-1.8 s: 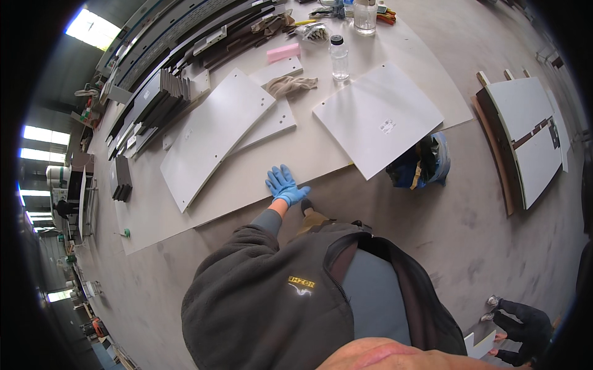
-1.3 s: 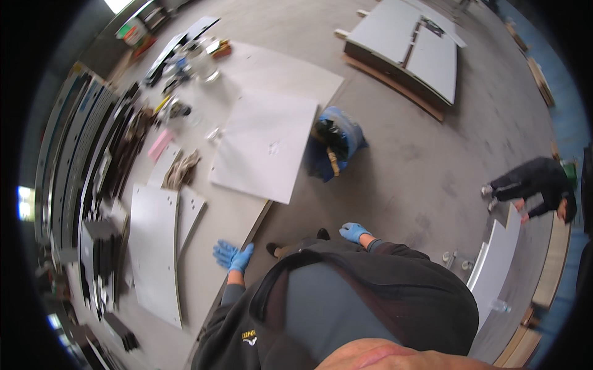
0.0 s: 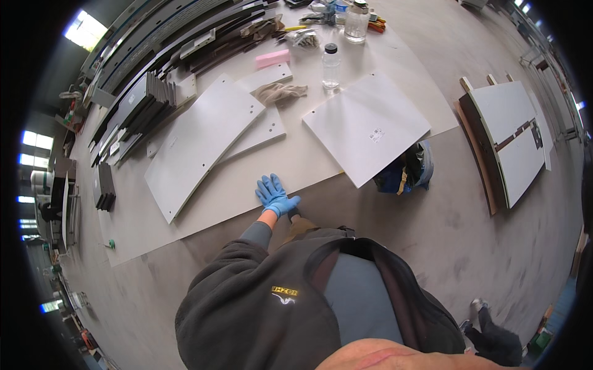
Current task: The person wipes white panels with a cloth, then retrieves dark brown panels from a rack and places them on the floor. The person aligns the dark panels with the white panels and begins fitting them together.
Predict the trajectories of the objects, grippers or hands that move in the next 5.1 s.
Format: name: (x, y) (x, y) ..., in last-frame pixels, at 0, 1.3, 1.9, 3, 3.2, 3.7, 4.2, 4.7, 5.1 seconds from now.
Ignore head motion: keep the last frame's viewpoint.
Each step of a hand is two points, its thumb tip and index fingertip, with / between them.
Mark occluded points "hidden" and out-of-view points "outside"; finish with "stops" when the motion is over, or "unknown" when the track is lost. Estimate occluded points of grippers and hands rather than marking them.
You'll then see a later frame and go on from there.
left hand: (299, 200)/(272, 174) (283, 211)/(277, 185) (392, 217)/(396, 192) (468, 144)/(463, 145) (451, 146)/(445, 151) (448, 96)/(444, 101) (427, 52)/(425, 59) (416, 28)/(416, 33) outside
right hand: (368, 246)/(369, 246) (326, 215)/(332, 213) (406, 256)/(404, 258) (493, 203)/(491, 206) (501, 175)/(500, 179) (483, 107)/(484, 110) (458, 59)/(457, 63) (418, 11)/(418, 14) (401, 4)/(400, 6)

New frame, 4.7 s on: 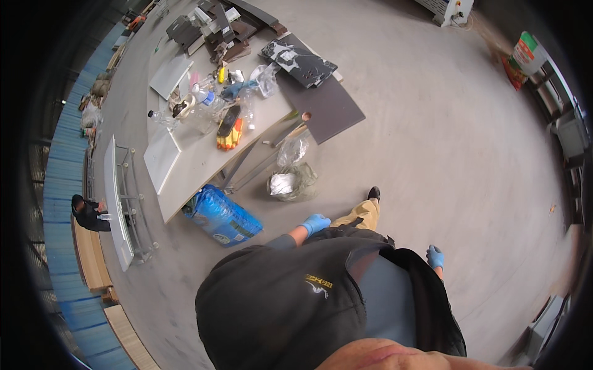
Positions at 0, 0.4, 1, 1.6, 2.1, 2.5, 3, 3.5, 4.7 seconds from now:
left hand: (330, 221)/(326, 223) (412, 160)/(409, 157) (420, 88)/(415, 88) (354, 34)/(350, 34) (281, 29)/(277, 31) (264, 35)/(259, 41) (246, 55)/(244, 65) (250, 69)/(254, 74) (253, 60)/(255, 68)
right hand: (429, 245)/(428, 245) (440, 211)/(438, 212) (464, 118)/(464, 123) (421, 74)/(422, 77) (378, 32)/(381, 35) (309, 11)/(310, 15) (242, 5)/(241, 9) (234, 16)/(233, 18) (224, 9)/(218, 12)

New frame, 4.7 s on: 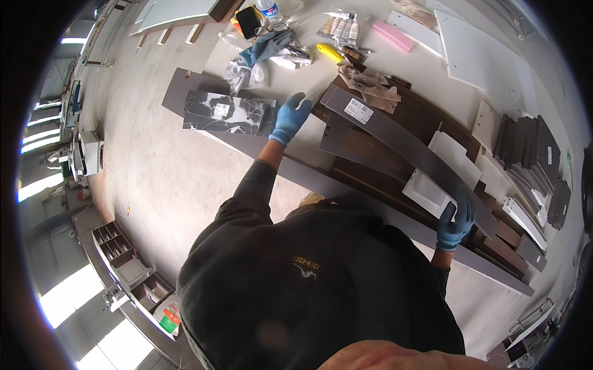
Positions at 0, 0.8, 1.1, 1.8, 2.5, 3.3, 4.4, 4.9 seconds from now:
left hand: (307, 103)/(300, 96) (289, 102)/(287, 94) (304, 89)/(300, 77) (392, 139)/(400, 121) (368, 163)/(371, 143) (472, 227)/(484, 212) (503, 232)/(513, 220) (511, 221)/(516, 210)
right hand: (454, 203)/(460, 189) (442, 207)/(449, 198) (439, 217)/(449, 210) (449, 235)/(457, 228) (444, 250)/(450, 240) (505, 253)/(508, 246) (531, 223)/(534, 216) (540, 207)/(543, 200)

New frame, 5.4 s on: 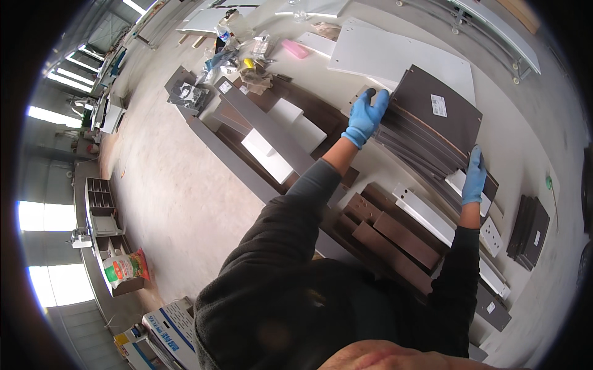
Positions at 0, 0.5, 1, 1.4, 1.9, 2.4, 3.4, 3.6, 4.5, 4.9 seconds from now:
small stack of dark brown panels: (529, 232) (529, 232) (529, 232) (529, 232) (528, 230) (526, 230) (536, 245) (520, 250) (196, 205) (156, 176)
left hand: (385, 93)/(373, 91) (379, 92)/(383, 98) (375, 87)/(376, 93) (485, 182)/(491, 159) (527, 232)/(517, 223) (528, 238)/(521, 232) (528, 275)/(526, 256) (500, 298)/(503, 266) (177, 229)/(187, 215) (141, 196)/(152, 187)
right hand: (475, 148)/(475, 145) (455, 137)/(462, 137) (465, 148)/(469, 146) (528, 245)/(533, 248) (535, 252)/(536, 256) (532, 252)/(528, 256) (519, 286)/(526, 274) (502, 295)/(512, 280) (213, 219)/(219, 203) (166, 157)/(172, 150)

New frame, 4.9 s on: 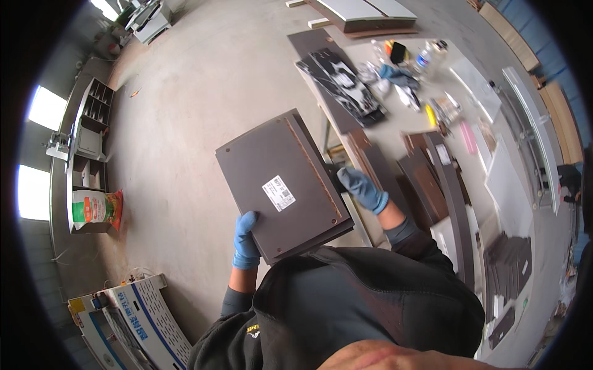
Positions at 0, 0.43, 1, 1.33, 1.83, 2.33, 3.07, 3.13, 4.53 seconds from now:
small stack of dark brown panels: (283, 185) (233, 84) (243, 37) (248, 31) (257, 27) (266, 29) (296, 35) (294, 36) outside
black marble-patterned panel with label: (345, 83) (345, 83) (343, 86) (352, 83) (385, 62) (373, 84) (379, 88) (379, 88) hidden
left hand: (251, 214)/(266, 198) (201, 100)/(218, 98) (214, 41)/(226, 43) (224, 25)/(236, 31) (234, 19)/(246, 24) (243, 19)/(255, 26) (277, 17)/(287, 31) (274, 18)/(284, 30) outside
right hand: (336, 178)/(330, 161) (347, 106)/(362, 79) (353, 111)/(368, 91) (360, 107)/(375, 84) (379, 97)/(402, 80) (375, 108)/(390, 90) (324, 110)/(347, 93) (323, 109)/(347, 92) outside

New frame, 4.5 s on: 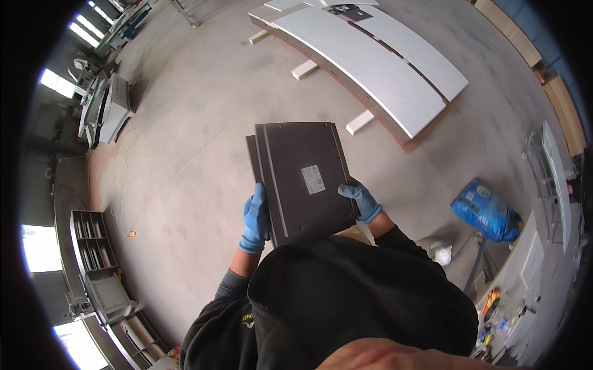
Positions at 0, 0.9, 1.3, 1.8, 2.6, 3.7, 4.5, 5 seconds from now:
small stack of dark brown panels: (305, 180) (260, 27) (248, 11) (245, 3) (262, 6) (264, 19) (268, 20) (272, 28)
single dark brown panel with label: hidden (202, 33) (201, 16) (221, 1) outside (257, 9) (266, 7) (295, 18)
left hand: (260, 191)/(275, 189) (190, 45)/(196, 47) (192, 27)/(198, 27) (216, 7)/(220, 9) outside/(248, 2) (257, 7)/(259, 10) (267, 5)/(270, 7) (293, 19)/(294, 23)
right hand: (340, 188)/(330, 179) (274, 25)/(274, 26) (259, 7)/(259, 9) (253, 0)/(254, 2) (261, 4)/(263, 7) (259, 20)/(263, 22) (259, 21)/(264, 23) (262, 29)/(267, 32)

